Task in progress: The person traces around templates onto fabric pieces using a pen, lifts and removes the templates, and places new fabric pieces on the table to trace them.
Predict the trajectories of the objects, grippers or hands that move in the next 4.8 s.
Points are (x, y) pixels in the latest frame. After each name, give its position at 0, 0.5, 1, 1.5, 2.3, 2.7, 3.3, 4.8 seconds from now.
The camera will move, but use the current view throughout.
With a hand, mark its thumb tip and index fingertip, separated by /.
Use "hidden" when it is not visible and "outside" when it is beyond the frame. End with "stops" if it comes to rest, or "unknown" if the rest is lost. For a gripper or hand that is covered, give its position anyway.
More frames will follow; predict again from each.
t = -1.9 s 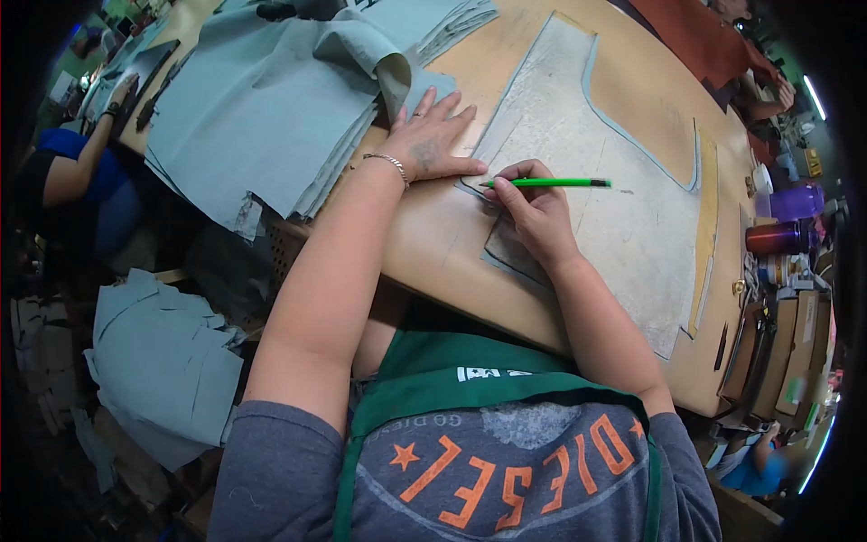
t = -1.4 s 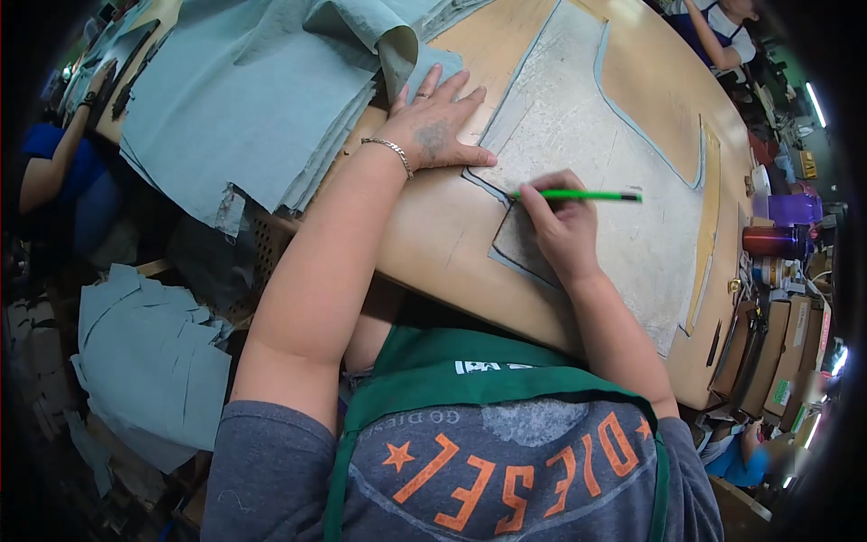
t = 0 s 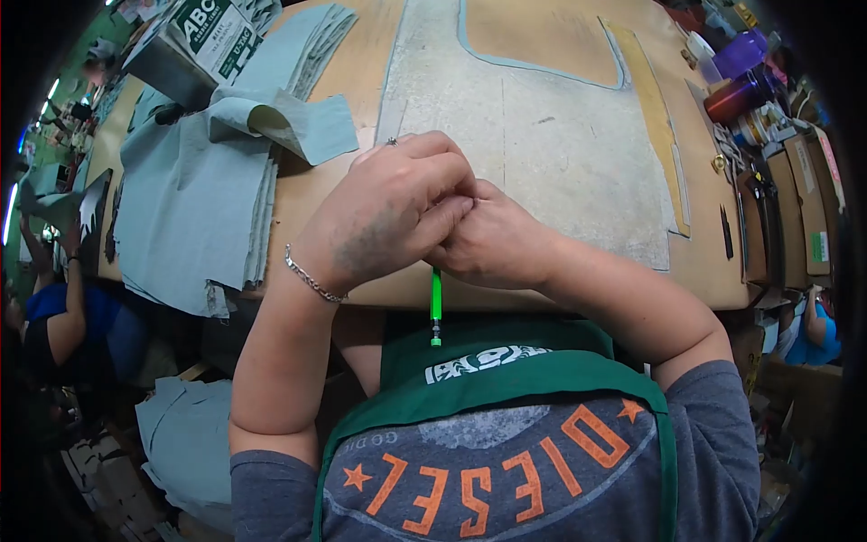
green pen: (436, 301) (555, 213) (490, 248) (504, 237) (677, 247) (490, 229) (719, 263) (713, 240)
left hand: (462, 206)/(461, 191) (321, 387)/(316, 397) (288, 334)/(282, 300) (469, 198)/(451, 149) (427, 172)/(414, 131) (438, 220)/(393, 153) (426, 221)/(397, 151) (655, 252)/(666, 216)
right hand: (434, 250)/(420, 239) (500, 226)/(504, 219) (443, 255)/(452, 248) (465, 247)/(483, 246) (651, 239)/(653, 235) (439, 243)/(452, 238) (691, 259)/(696, 259) (693, 226)/(693, 229)

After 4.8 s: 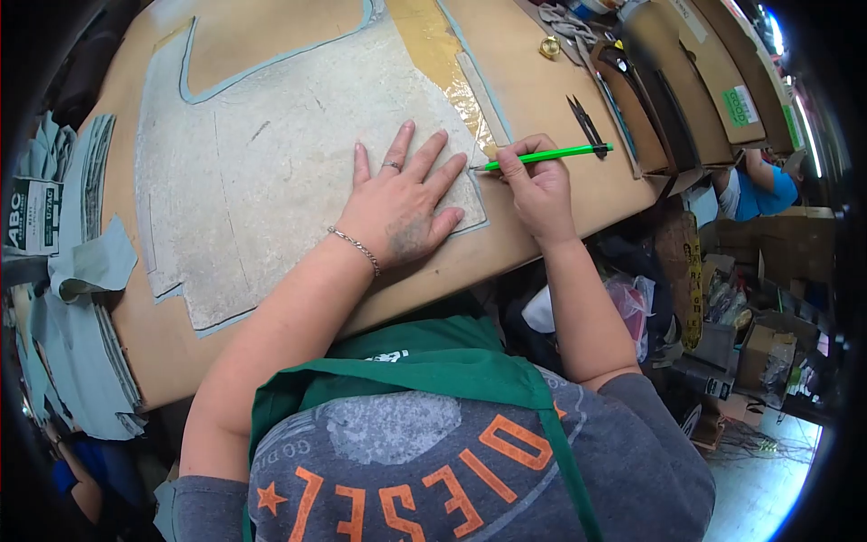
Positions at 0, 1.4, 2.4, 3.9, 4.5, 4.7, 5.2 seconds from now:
green pen: (545, 156) (277, 83) (114, 180) (113, 233) (114, 140) (130, 66) outside
left hand: (452, 210)/(456, 154) (209, 200)/(188, 169) (198, 192)/(176, 164) (194, 198)/(183, 182) (199, 199)/(178, 167) (199, 196)/(177, 160) (199, 194)/(180, 157)
right hand: (500, 150)/(506, 154) (254, 99)/(263, 101) (123, 211)/(128, 197) (128, 271)/(128, 258) (120, 168)/(124, 156) (128, 90)/(135, 81) (161, 18)/(171, 13)

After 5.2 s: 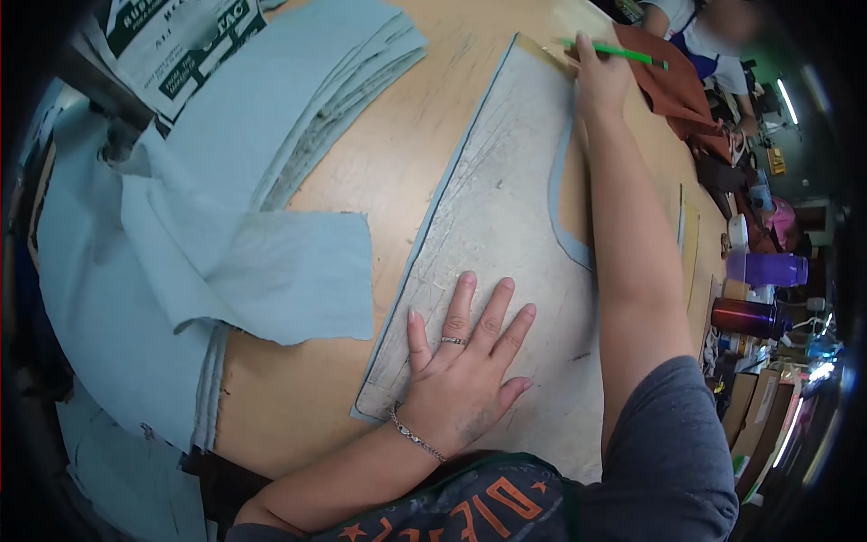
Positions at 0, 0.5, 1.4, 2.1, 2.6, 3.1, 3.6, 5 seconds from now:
green pen: (618, 53) (660, 185) (582, 20) (580, 28) (624, 72) (586, 207) (686, 311) (617, 72)
left hand: (527, 385)/(533, 316) (547, 320)/(540, 265) (562, 96)/(556, 70) unknown
right hand: (578, 37)/(581, 43) (639, 162)/(640, 170) (551, 12)/(552, 20) (550, 27)/(558, 33) (597, 61)/(598, 66) (562, 202)/(576, 189) (658, 300)/(662, 303) (596, 64)/(598, 69)

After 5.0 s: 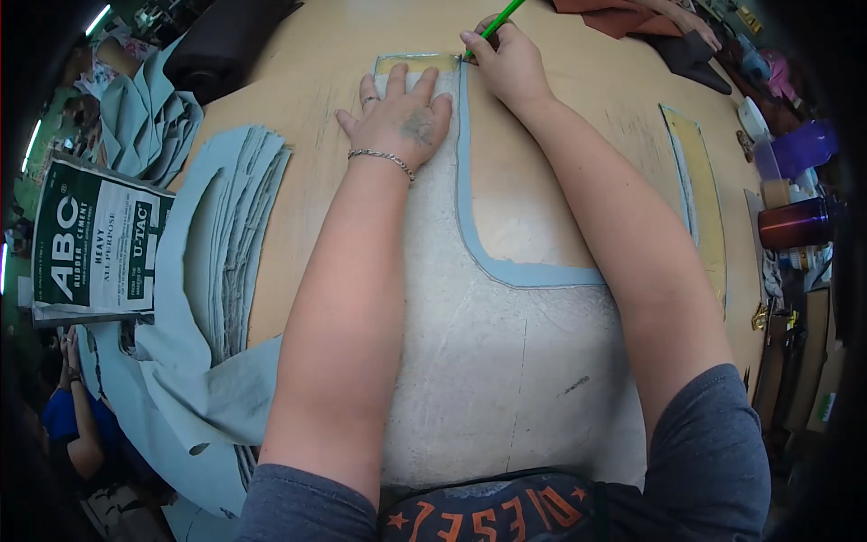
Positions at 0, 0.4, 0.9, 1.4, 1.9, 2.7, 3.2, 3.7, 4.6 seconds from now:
green pen: (494, 26) (491, 199) (727, 272) (702, 116) (730, 137) (714, 100) (698, 96) (728, 122) (734, 142)
left hand: (443, 99)/(426, 72) (440, 101)/(426, 72) (443, 98)/(424, 71) (442, 99)/(425, 72) (417, 101)/(403, 74) (700, 180)/(688, 133) (700, 184)/(688, 134) (699, 189)/(687, 136) (703, 213)/(693, 138)
right hand: (464, 34)/(474, 36) (448, 224)/(460, 203) (686, 276)/(691, 273) (681, 120)/(683, 119) (715, 125)/(709, 129) (696, 93)/(693, 98) (687, 93)/(690, 98) (712, 112)/(709, 117) (721, 138)/(721, 141)

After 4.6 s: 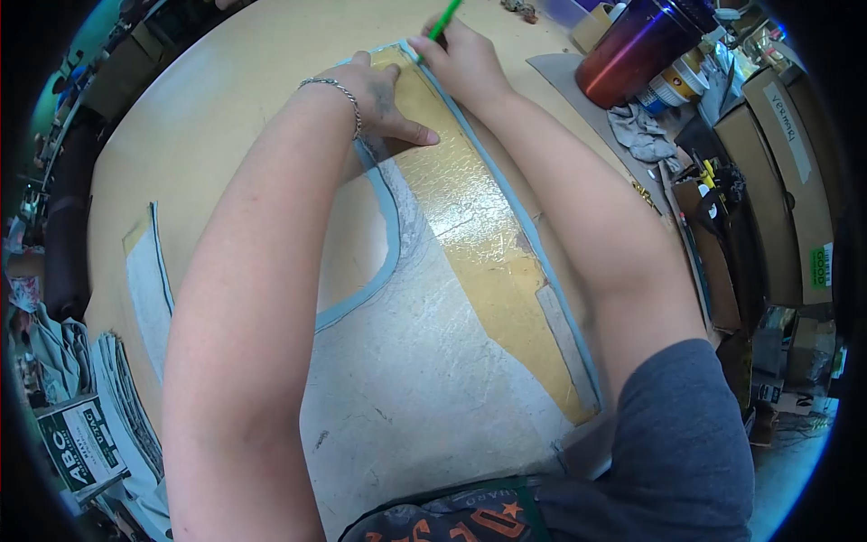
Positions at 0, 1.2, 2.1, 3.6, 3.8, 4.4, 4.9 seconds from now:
green pen: (442, 23) (658, 444) (444, 21) (583, 301) (569, 369) (635, 373) (661, 326)
U-shaped off-white template: (400, 379) (400, 379) (400, 379) (369, 394) (352, 426) (389, 466) (453, 380)
light blue fabric piece: (352, 304) (352, 304) (352, 304) (352, 304) (352, 304) (352, 304) (324, 349)
left hand: (427, 150)/(385, 68) (506, 323)/(469, 212) (503, 315)/(464, 208) (222, 481)/(213, 466) (210, 516)/(204, 495) outside/(241, 536) (271, 508)/(241, 493)
right hand: (412, 37)/(427, 37) (618, 452)/(625, 444) (410, 36)/(418, 34) (567, 342)/(577, 321) (551, 413)/(567, 374) (609, 408)/(625, 371) (653, 347)/(667, 335)

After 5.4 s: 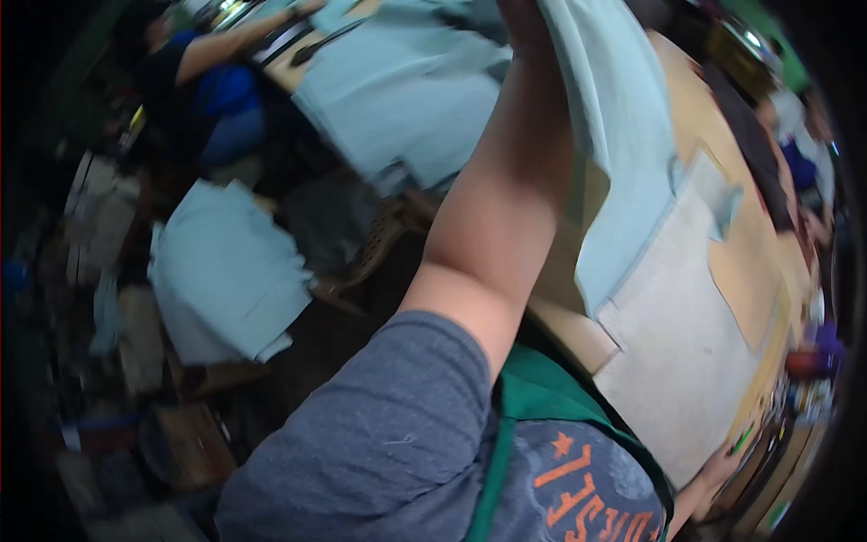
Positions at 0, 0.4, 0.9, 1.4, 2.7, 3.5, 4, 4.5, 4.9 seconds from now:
green pen: (741, 442) (741, 438) (741, 433) (740, 436) (561, 112) (624, 33) (577, 55) (471, 43) (479, 54)
U-shaped off-white template: (684, 346) (682, 329) (694, 357) (677, 356) (728, 270) stops
light blue fabric piece: (623, 163) (269, 141) (230, 305) (228, 276) stops
light blue fabric piece: (406, 88) (406, 88) (406, 88) (406, 88) (423, 92) (453, 125) (449, 124) (447, 125) (431, 126)
left hand: outside (147, 166)/(159, 146) (165, 359)/(173, 357) (171, 240)/(151, 245) (316, 56)/(334, 51) (353, 95)/(358, 87) (331, 105)/(348, 95) (391, 20)/(362, 13) (379, 37)/(393, 37)
right hand: (733, 438)/(745, 437) (718, 406)/(735, 397) (734, 440)/(739, 446) (732, 441)/(734, 449) (567, 140)/(578, 130) (627, 47)/(634, 44) (557, 62)/(581, 73) (487, 57)/(490, 47) (488, 69)/(496, 60)

